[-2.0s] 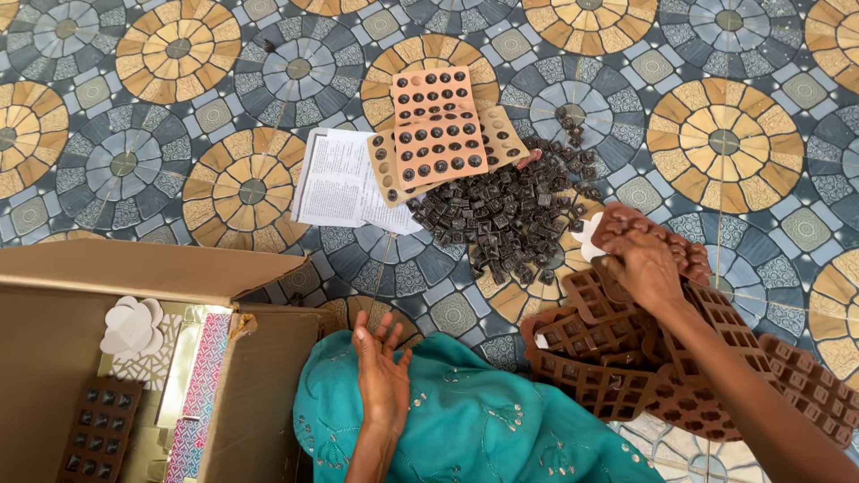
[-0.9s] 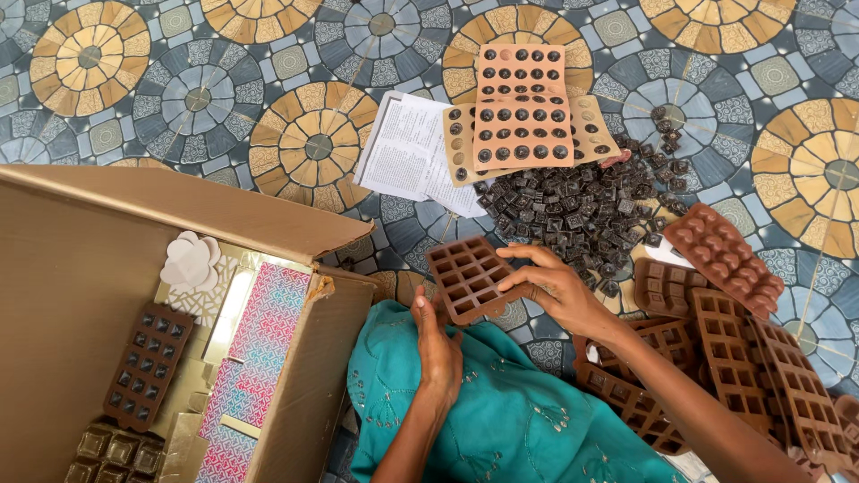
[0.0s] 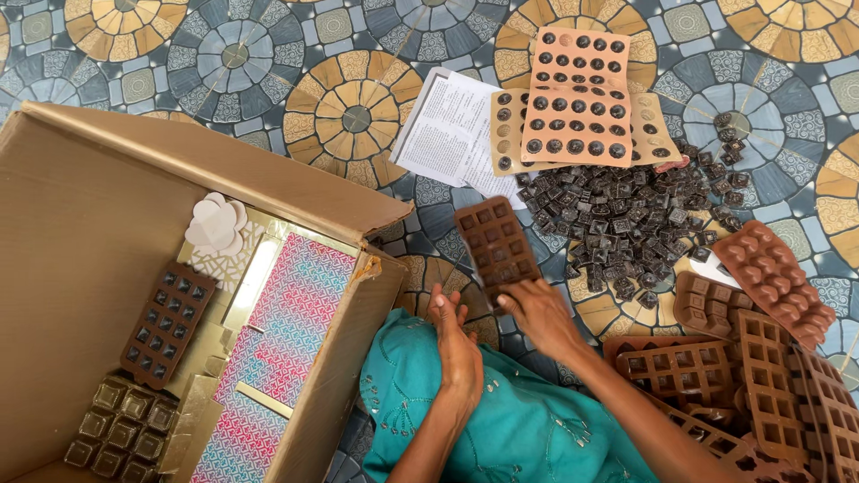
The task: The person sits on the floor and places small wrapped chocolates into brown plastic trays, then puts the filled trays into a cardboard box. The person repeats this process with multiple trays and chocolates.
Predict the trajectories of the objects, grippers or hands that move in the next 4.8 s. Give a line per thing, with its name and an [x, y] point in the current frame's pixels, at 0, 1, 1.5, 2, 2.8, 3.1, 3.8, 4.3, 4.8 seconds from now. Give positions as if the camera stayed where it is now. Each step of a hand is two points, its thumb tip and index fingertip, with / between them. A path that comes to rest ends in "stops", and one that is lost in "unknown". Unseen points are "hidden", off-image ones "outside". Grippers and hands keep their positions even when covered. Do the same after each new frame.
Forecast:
brown square-cell tray: [499, 251] [497, 270] stops
small dark square chocolate: hidden [526, 231] hidden hidden [496, 226] stops
small dark square chocolate: hidden hidden hidden hidden [520, 220] [482, 234] stops
right hand: [500, 299]/[503, 288] [512, 239]/[511, 224] [511, 227]/[505, 224] [505, 241]/[497, 226] [522, 231]/[517, 219] [482, 244]/[490, 231] [481, 245]/[487, 240] [509, 221]/[506, 210] [512, 226]/[500, 204]

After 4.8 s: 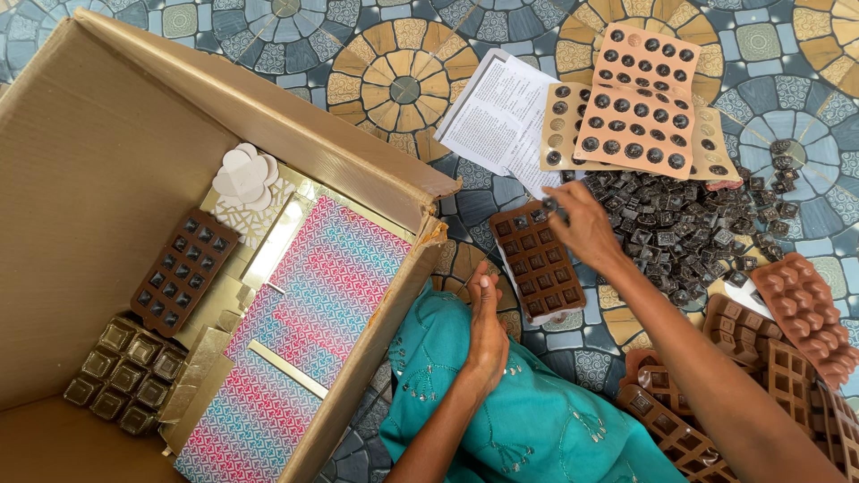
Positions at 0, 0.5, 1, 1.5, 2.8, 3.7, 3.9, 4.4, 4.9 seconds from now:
small dark square chocolate: [550, 204] [505, 227] hidden hidden [503, 227] stops
left hand: [481, 279]/[484, 264] [480, 279]/[483, 264] [479, 280]/[482, 265] [478, 280]/[481, 265] [477, 280]/[482, 264] [479, 279]/[484, 264] [476, 277]/[490, 265] [490, 280]/[503, 278] [490, 280]/[502, 273]
right hand: [553, 217]/[544, 193] [516, 241]/[496, 220] [508, 242]/[502, 213] [512, 242]/[514, 216] [548, 229]/[553, 228] [552, 217]/[553, 205] [522, 293]/[509, 274] [563, 260]/[549, 242] [532, 242]/[535, 231]

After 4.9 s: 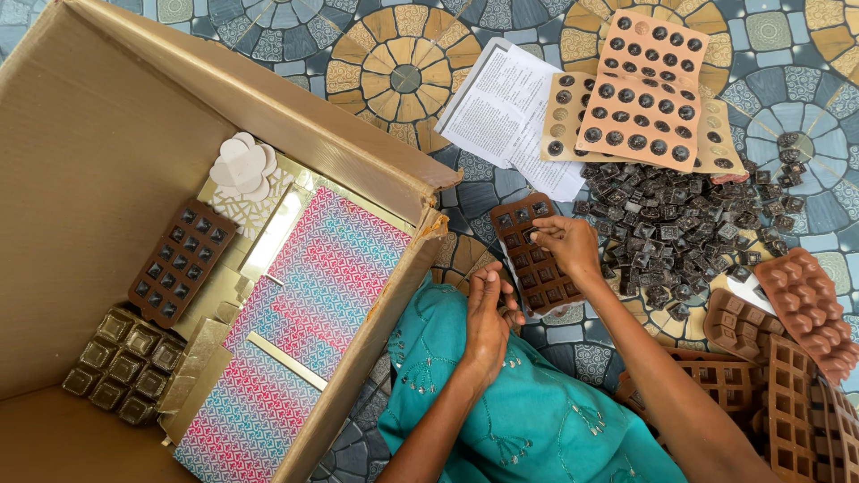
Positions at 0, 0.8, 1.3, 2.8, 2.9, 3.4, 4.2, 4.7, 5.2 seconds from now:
left hand: [491, 274]/[503, 267] [486, 272]/[501, 263] [476, 272]/[484, 257] [476, 273]/[487, 255] [476, 273]/[487, 256] [473, 275]/[485, 256] [473, 274]/[490, 261] [493, 275]/[506, 279] [493, 274]/[508, 279]
right hand: [534, 236]/[537, 224] [533, 234]/[538, 232] [505, 292]/[507, 284] [507, 275]/[510, 232] [507, 285]/[506, 238] [537, 236]/[543, 206] [532, 271]/[524, 249] [562, 249]/[562, 242] [559, 247]/[563, 241]

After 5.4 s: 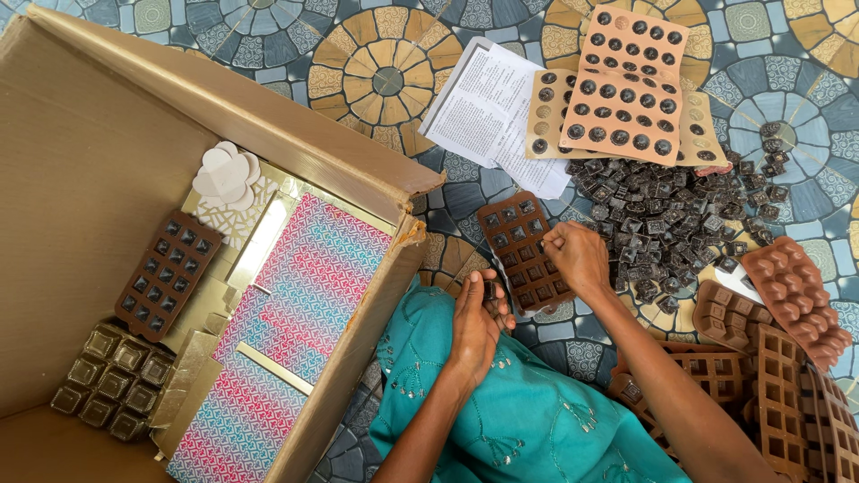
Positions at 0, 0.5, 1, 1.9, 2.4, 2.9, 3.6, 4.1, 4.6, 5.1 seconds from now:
handful of dark chocolates: hidden hidden hidden hidden hidden [638, 250] [493, 298] stops
left hand: [473, 273]/[495, 276] [477, 274]/[485, 259] [475, 273]/[481, 256] [475, 272]/[485, 257] [474, 273]/[484, 258] [470, 271]/[484, 258] [472, 273]/[494, 270] [455, 274]/[482, 263] [456, 275]/[477, 262] [463, 274]/[479, 261]
right hand: [548, 246]/[549, 240] [496, 305]/[482, 279] [536, 266]/[524, 241] [509, 302]/[519, 246] [596, 254]/[615, 218] [614, 249]/[627, 235] [560, 240]/[555, 222] [515, 257]/[518, 248] [515, 259]/[518, 250] [499, 265]/[497, 259]

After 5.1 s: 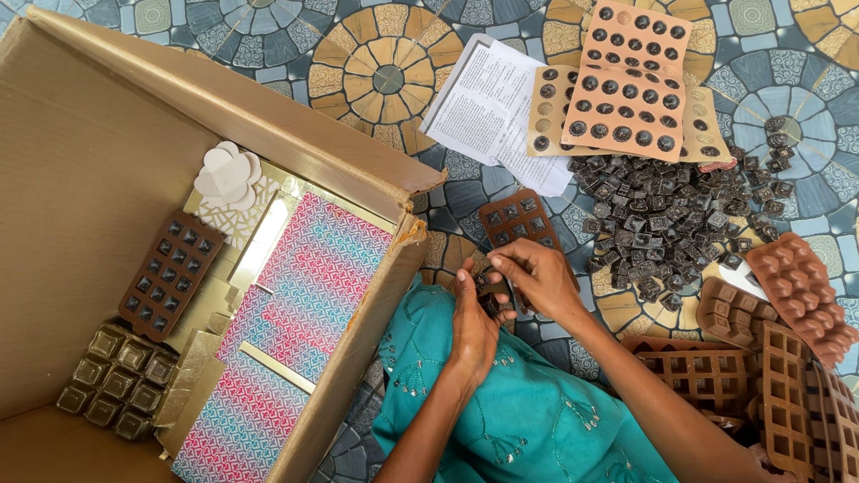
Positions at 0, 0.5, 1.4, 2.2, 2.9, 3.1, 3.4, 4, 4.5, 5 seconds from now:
right hand: [496, 262]/[494, 257] [560, 232]/[538, 247] [566, 264]/[564, 252] [553, 259]/[558, 256] [538, 273]/[538, 254] [538, 282]/[532, 262] [548, 280]/[526, 263] [540, 279]/[532, 267] [548, 275]/[541, 262] [627, 246]/[614, 220]

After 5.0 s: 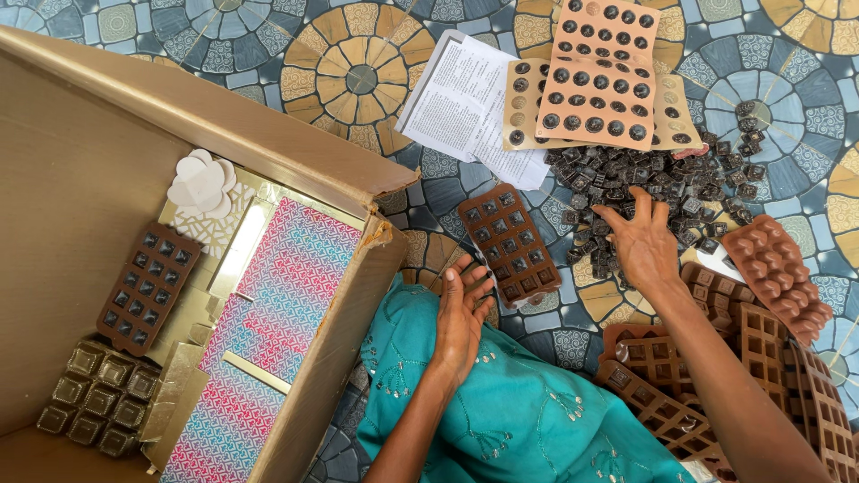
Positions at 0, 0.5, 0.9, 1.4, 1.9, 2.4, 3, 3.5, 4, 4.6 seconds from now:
handful of dark chocolates: hidden hidden hidden [628, 232] [495, 296] [477, 302] [479, 301] [478, 301] [479, 302] [485, 302]
left hand: [448, 274]/[470, 258] [448, 275]/[469, 258] [448, 275]/[470, 259] [448, 274]/[469, 258] [445, 274]/[480, 267] [450, 270]/[483, 272] [475, 294]/[479, 269] [475, 291]/[477, 266] [473, 297]/[479, 268] [481, 292]/[477, 264]
right hand: [613, 237]/[599, 211] [621, 238]/[609, 218] [613, 247]/[611, 219] [621, 243]/[618, 221] [492, 297]/[489, 270] [532, 264]/[530, 240] [509, 286]/[502, 264] [509, 286]/[502, 262] [510, 292]/[505, 282] [500, 296]/[484, 271]

